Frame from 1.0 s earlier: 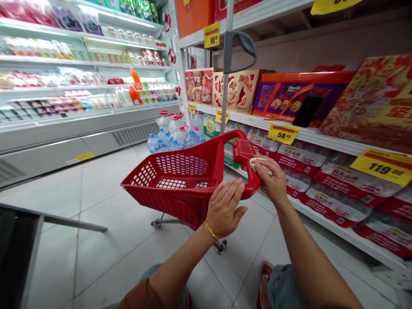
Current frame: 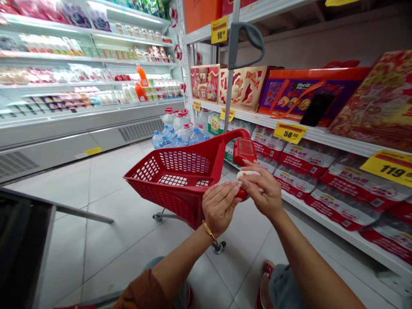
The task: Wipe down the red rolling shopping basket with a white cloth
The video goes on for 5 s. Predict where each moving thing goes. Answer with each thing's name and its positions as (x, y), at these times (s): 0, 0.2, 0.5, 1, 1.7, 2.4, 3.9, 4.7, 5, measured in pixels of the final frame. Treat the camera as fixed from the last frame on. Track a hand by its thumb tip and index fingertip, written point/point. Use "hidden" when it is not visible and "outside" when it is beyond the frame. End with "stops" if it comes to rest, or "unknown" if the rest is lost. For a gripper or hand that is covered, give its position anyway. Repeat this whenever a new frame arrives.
red rolling shopping basket: (193, 179) (193, 178) (192, 177) (191, 178) (192, 178) (197, 177) (219, 162) (224, 160) (225, 160)
white cloth: (245, 174) (246, 171) (248, 161) (246, 164) (245, 163) (249, 173) (247, 174) (250, 170) (261, 165)
left hand: (239, 197)/(241, 187) (239, 196)/(240, 188) (238, 197)/(240, 188) (237, 196)/(239, 188) (236, 198)/(238, 191) (234, 211)/(234, 202) (243, 195)/(244, 180) (238, 192)/(242, 183) (237, 191)/(241, 183)
right hand: (244, 182)/(239, 181) (246, 177)/(242, 176) (251, 164)/(246, 162) (247, 172)/(241, 168) (248, 165)/(242, 168) (251, 176)/(245, 178) (244, 181)/(240, 178) (249, 177)/(244, 173) (260, 169)/(256, 166)

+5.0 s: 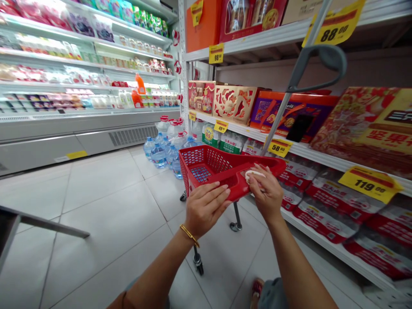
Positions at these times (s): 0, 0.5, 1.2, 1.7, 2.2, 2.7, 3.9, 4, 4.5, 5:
red rolling shopping basket: (217, 169) (219, 168) (226, 168) (229, 168) (231, 175) (237, 183) (239, 183) (240, 183) (238, 177) (240, 180)
white cloth: (250, 175) (257, 171) (251, 174) (248, 175) (247, 176) (249, 185) (268, 181) (270, 181) (239, 186) (249, 184)
left hand: (227, 201)/(231, 192) (227, 200)/(231, 192) (222, 200)/(227, 194) (218, 199)/(225, 193) (219, 199)/(223, 192) (230, 201)/(232, 188) (235, 204)/(236, 194) stops
right hand: (250, 180)/(246, 176) (257, 174)/(253, 171) (249, 176)/(246, 174) (249, 176)/(243, 174) (246, 177)/(242, 175) (248, 184)/(244, 180) (266, 180)/(259, 178) (269, 179)/(261, 177) (234, 191)/(228, 187) (247, 183)/(242, 181)

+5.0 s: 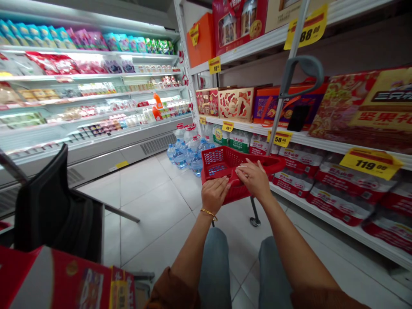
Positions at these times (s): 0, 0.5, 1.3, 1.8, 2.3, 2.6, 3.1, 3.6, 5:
white cloth: (240, 171) (251, 167) (241, 170) (255, 167) (250, 171) (246, 172) (244, 173) (241, 174) (269, 174)
left hand: (229, 185)/(230, 179) (229, 185)/(230, 179) (227, 185)/(229, 179) (225, 186)/(227, 180) (216, 186)/(218, 180) (211, 185)/(213, 180) (233, 186)/(236, 174) (234, 185)/(238, 175) (234, 183)/(237, 175)
right hand: (238, 170)/(236, 170) (248, 166)/(245, 166) (239, 171)/(237, 171) (254, 167)/(251, 166) (249, 169)/(246, 168) (244, 172)/(243, 170) (244, 179)/(240, 171) (239, 183)/(235, 174) (268, 182)/(264, 173)

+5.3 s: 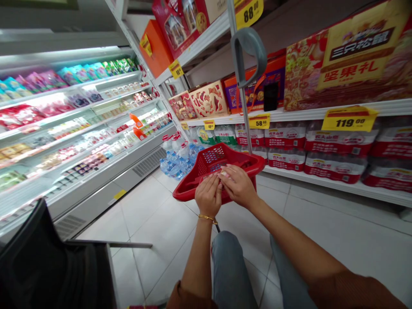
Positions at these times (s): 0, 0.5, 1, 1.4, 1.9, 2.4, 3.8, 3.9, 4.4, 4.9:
white cloth: (224, 173) (231, 174) (248, 167) (250, 165) (228, 175) (245, 169) (237, 179) (236, 181) (233, 186) (242, 180)
left hand: (220, 185)/(221, 175) (218, 186)/(220, 176) (218, 186)/(220, 177) (218, 186)/(220, 177) (216, 188)/(218, 179) (214, 188)/(217, 179) (208, 189)/(210, 179) (218, 192)/(220, 180) (228, 196)/(231, 184) (225, 193)/(228, 186)
right hand: (225, 182)/(218, 175) (231, 182)/(226, 177) (246, 175)/(241, 170) (247, 171)/(242, 165) (228, 184)/(223, 180) (244, 176)/(239, 173) (234, 187)/(231, 180) (233, 190)/(230, 182) (233, 200)/(228, 192) (245, 186)/(239, 180)

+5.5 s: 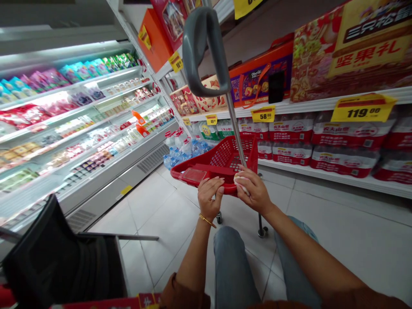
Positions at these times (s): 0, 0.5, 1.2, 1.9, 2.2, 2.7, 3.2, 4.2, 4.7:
red rolling shopping basket: (225, 164) (232, 159) (233, 159) (234, 160) (235, 159) (235, 159) (233, 160) (227, 162) (225, 165)
white cloth: (239, 180) (229, 178) (243, 172) (229, 176) (231, 175) (238, 174) (237, 169) (233, 180) (232, 179)
left hand: (221, 187)/(225, 183) (226, 190)/(230, 178) (228, 185)/(231, 179) (225, 186)/(228, 181) (225, 185)/(229, 183) (222, 187)/(226, 184) (219, 190)/(222, 189) (234, 189)/(229, 179) (233, 188)/(230, 182)
right hand: (238, 186)/(233, 182) (230, 192)/(223, 183) (242, 180)/(237, 173) (228, 188)/(222, 180) (232, 189)/(227, 180) (238, 185)/(234, 176) (235, 182)/(234, 173) (239, 183)/(240, 174) unknown

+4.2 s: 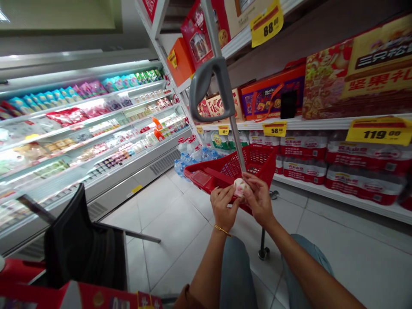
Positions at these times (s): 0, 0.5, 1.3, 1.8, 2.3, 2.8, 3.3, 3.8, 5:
red rolling shopping basket: (236, 170) (233, 173) (231, 173) (234, 171) (230, 173) (236, 179) (240, 180) (249, 179) (249, 178)
white cloth: (240, 187) (240, 186) (239, 186) (245, 188) (240, 153) (220, 135) (225, 146) (229, 160) (220, 133)
left hand: (241, 197)/(237, 186) (240, 196)/(238, 190) (240, 196)/(237, 189) (234, 195)/(234, 191) (228, 196)/(231, 197) (222, 198)/(224, 199) (221, 197)/(224, 199) (227, 198)/(230, 195) (234, 194)/(229, 172)

